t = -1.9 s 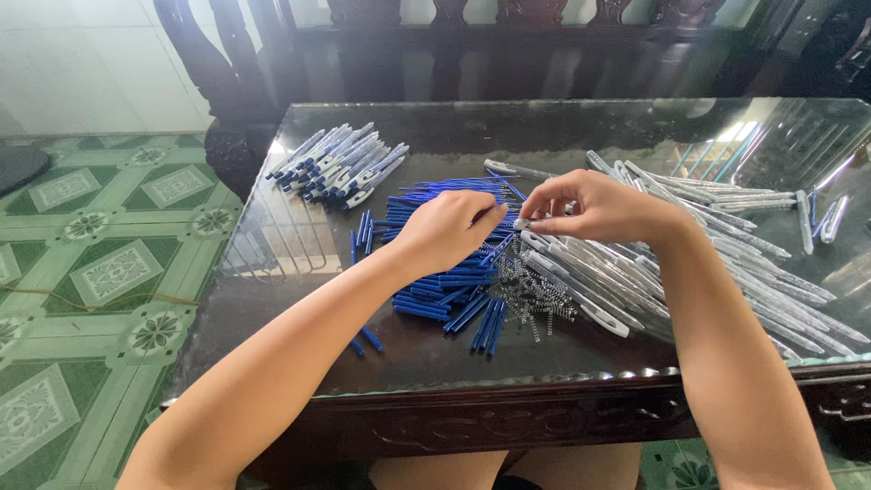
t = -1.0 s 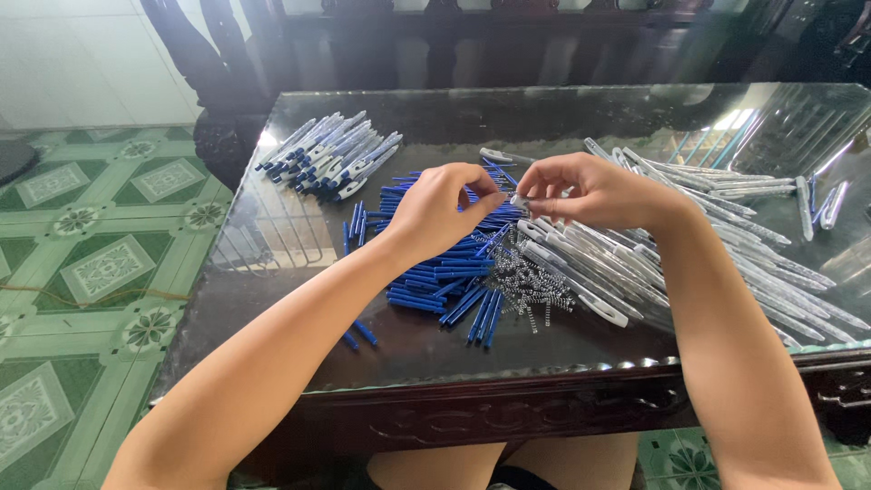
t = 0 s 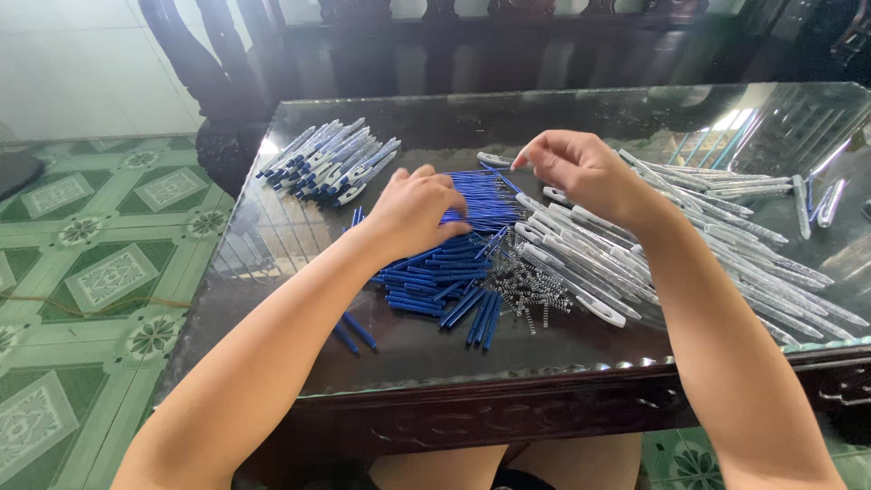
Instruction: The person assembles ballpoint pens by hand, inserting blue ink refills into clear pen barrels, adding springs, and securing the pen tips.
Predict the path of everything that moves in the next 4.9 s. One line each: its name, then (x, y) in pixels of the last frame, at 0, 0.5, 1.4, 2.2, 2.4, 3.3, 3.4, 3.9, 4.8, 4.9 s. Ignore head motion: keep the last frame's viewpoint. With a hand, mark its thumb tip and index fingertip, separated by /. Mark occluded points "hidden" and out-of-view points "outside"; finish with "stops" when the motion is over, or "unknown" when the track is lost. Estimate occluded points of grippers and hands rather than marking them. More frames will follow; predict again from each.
clear pen barrel: (558, 173) (551, 188) (538, 198) (551, 200) (552, 199) (551, 197) (551, 196) (547, 193) (533, 177) (531, 178)
blue plastic pen tube: hidden hidden hidden hidden (421, 218) (423, 211) (423, 207) (433, 201) (465, 173) (468, 176)
thin blue ink refill: hidden (462, 188) (465, 190) hidden hidden hidden hidden hidden (541, 180) (539, 181)
left hand: (469, 228)/(461, 216) (449, 188)/(450, 189) (474, 194)/(471, 194) (427, 238)/(425, 235) (431, 230)/(429, 224) (434, 222)/(432, 217) (435, 220)/(433, 213) (445, 208)/(448, 204) (450, 178)/(445, 174) (455, 179)/(447, 180)
right hand: (533, 151)/(520, 175) (517, 199)/(512, 196) (505, 209)/(488, 196) (523, 211)/(507, 208) (524, 212)/(506, 207) (527, 208)/(510, 205) (527, 210)/(508, 206) (522, 210)/(502, 204) (512, 193)/(501, 172) (510, 197)/(498, 176)

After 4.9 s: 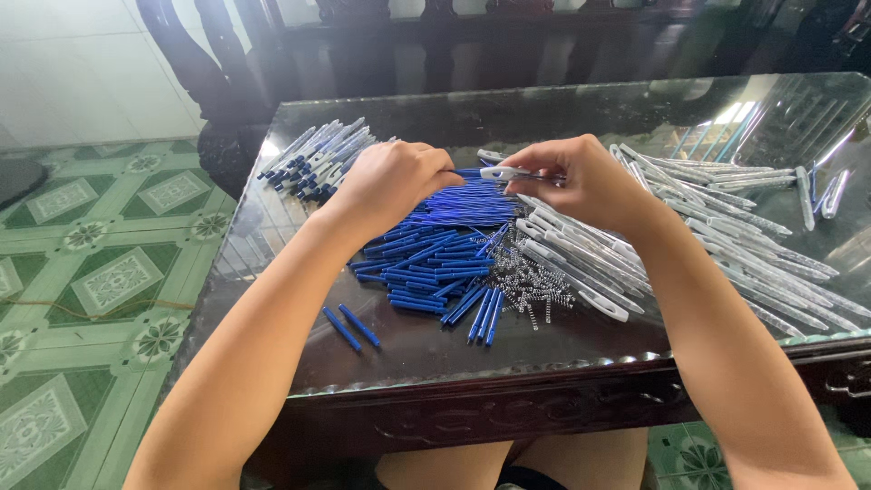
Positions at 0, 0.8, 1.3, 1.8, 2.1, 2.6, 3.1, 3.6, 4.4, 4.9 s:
clear pen barrel: (528, 174) (518, 186) (388, 101) hidden hidden hidden hidden hidden hidden hidden
clear pen barrel: hidden hidden hidden hidden hidden (564, 185) (545, 206) (539, 199) stops
left hand: (453, 176)/(445, 177) (476, 195)/(452, 190) (347, 123)/(328, 132) (323, 168)/(306, 155) (393, 175)/(373, 168) (503, 254)/(496, 233) (491, 222)/(486, 221) (494, 208)/(501, 205) (493, 198)/(502, 193) (497, 197)/(497, 180)
right hand: (507, 194)/(495, 173) (503, 202)/(487, 177) (555, 163)/(557, 122) (567, 212)/(573, 189) (564, 210)/(570, 196) (554, 169)/(535, 183) (522, 218)/(505, 214) (514, 210)/(499, 207) (513, 209)/(497, 205) (505, 207)/(483, 186)

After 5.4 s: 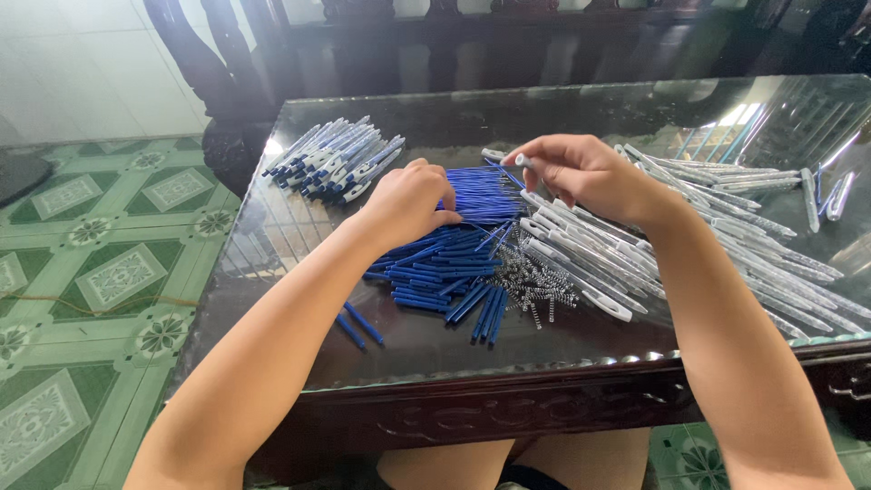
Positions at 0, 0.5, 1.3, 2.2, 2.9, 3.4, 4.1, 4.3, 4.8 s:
clear pen barrel: (542, 167) (558, 186) (555, 188) (545, 202) (548, 188) (534, 187) (534, 173) (526, 178) (525, 180)
blue plastic pen tube: hidden hidden hidden hidden (442, 201) (464, 184) (473, 172) (473, 179) (472, 183)
thin blue ink refill: hidden (468, 187) (470, 188) hidden hidden hidden (542, 173) (534, 178) (535, 178)
left hand: (454, 221)/(446, 212) (454, 191)/(447, 194) (455, 186)/(450, 190) (450, 237)/(446, 233) (461, 210)/(461, 201) (481, 195)/(484, 180) (458, 182)/(465, 179) (474, 188)/(467, 187) (477, 192)/(455, 190)
right hand: (535, 165)/(508, 165) (538, 194)/(522, 190) (537, 192)/(509, 192) (523, 207)/(502, 212) (525, 194)/(505, 196) (503, 198)/(495, 180) (512, 185)/(499, 163) (502, 189)/(488, 164) (501, 192)/(488, 164)

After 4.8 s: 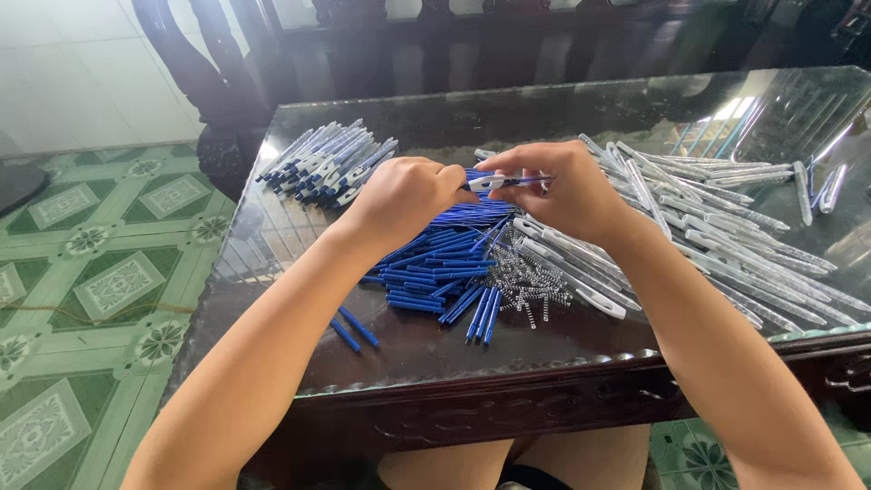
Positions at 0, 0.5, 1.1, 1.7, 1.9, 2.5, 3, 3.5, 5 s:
clear pen barrel: (517, 181) (515, 181) (315, 138) hidden hidden hidden hidden hidden hidden
clear pen barrel: hidden hidden hidden (594, 154) (566, 147) (552, 195) (549, 194) (535, 193) (551, 188)
small metal spring: hidden hidden hidden hidden hidden (507, 215) (497, 181) (499, 181) hidden
left hand: (469, 195)/(448, 193) (473, 194)/(456, 193) (308, 164)/(286, 170) (463, 218)/(463, 211) (515, 271)/(503, 256) (501, 223)/(501, 214) (491, 185)/(492, 181) (492, 182)/(494, 182) (450, 196)/(453, 196)
right hand: (493, 194)/(479, 166) (489, 196)/(477, 169) (583, 189)/(598, 165) (591, 165)/(589, 167) (554, 154)/(543, 155) (535, 201)/(533, 209) (533, 197)/(528, 205) (525, 200)/(514, 203) (527, 194)/(519, 193)

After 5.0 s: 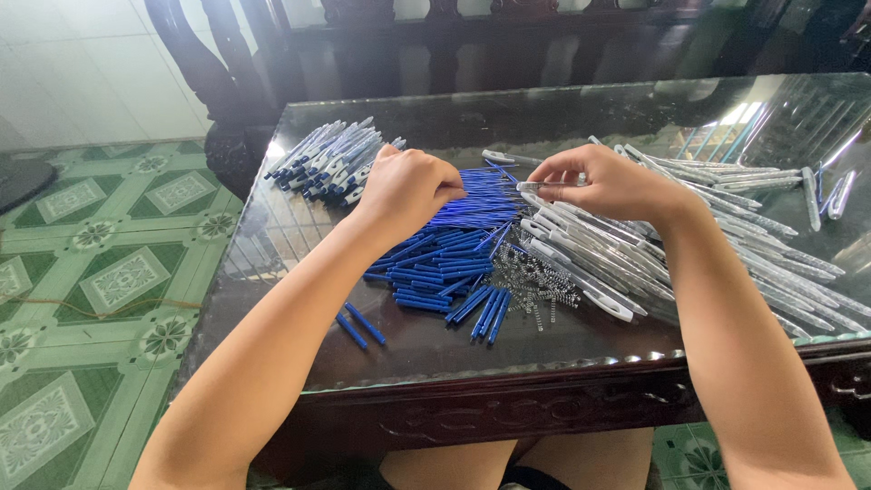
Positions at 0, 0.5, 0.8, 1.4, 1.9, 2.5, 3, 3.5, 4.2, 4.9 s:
clear pen barrel: (558, 186) (560, 188) (539, 200) (544, 199) (540, 202) (543, 199) (545, 197) (525, 195) (525, 182) (523, 180)
blue plastic pen tube: hidden hidden hidden hidden (432, 206) (430, 205) (432, 202) (470, 192) (477, 192) hidden
thin blue ink refill: (472, 193) (472, 193) (488, 196) hidden hidden hidden hidden hidden (531, 180) (530, 179)
left hand: (457, 193)/(460, 194) (458, 193)/(463, 193) (475, 199)/(475, 199) (419, 253)/(414, 244) (442, 220)/(444, 215) (443, 216)/(445, 211) (440, 213)/(443, 210) (477, 201)/(487, 196) (481, 199)/(471, 198) (481, 189)/(470, 206)
right hand: (534, 192)/(526, 191) (536, 195)/(527, 193) (516, 214)/(495, 201) (528, 211)/(500, 208) (518, 208)/(489, 206) (526, 205)/(493, 203) (532, 207)/(501, 204) (504, 209)/(492, 185) (509, 186)/(510, 182) (504, 185)/(505, 183)

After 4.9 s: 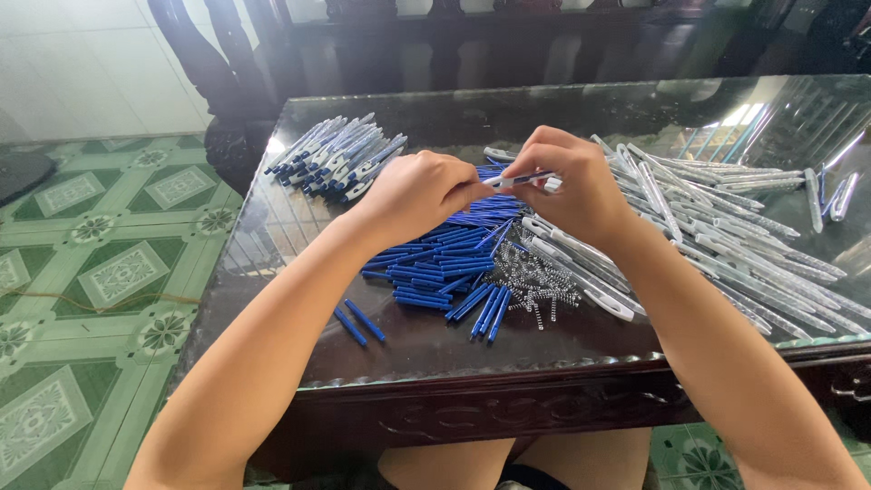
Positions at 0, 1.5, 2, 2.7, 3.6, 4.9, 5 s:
clear pen barrel: hidden (558, 154) (566, 171) (557, 179) (576, 127) (548, 188) (551, 187)
small metal spring: hidden hidden (515, 236) (504, 176) hidden hidden hidden
left hand: (483, 187)/(471, 203) (518, 261)/(514, 249) (518, 248)/(515, 231) (495, 180)/(501, 183) (463, 221)/(458, 216) (446, 189)/(435, 188) (421, 215)/(418, 211)
right hand: (506, 183)/(507, 181) (578, 161)/(566, 161) (560, 159)/(567, 190) (555, 178)/(562, 194) (573, 118)/(565, 153) (525, 200)/(493, 185) (534, 199)/(501, 189)

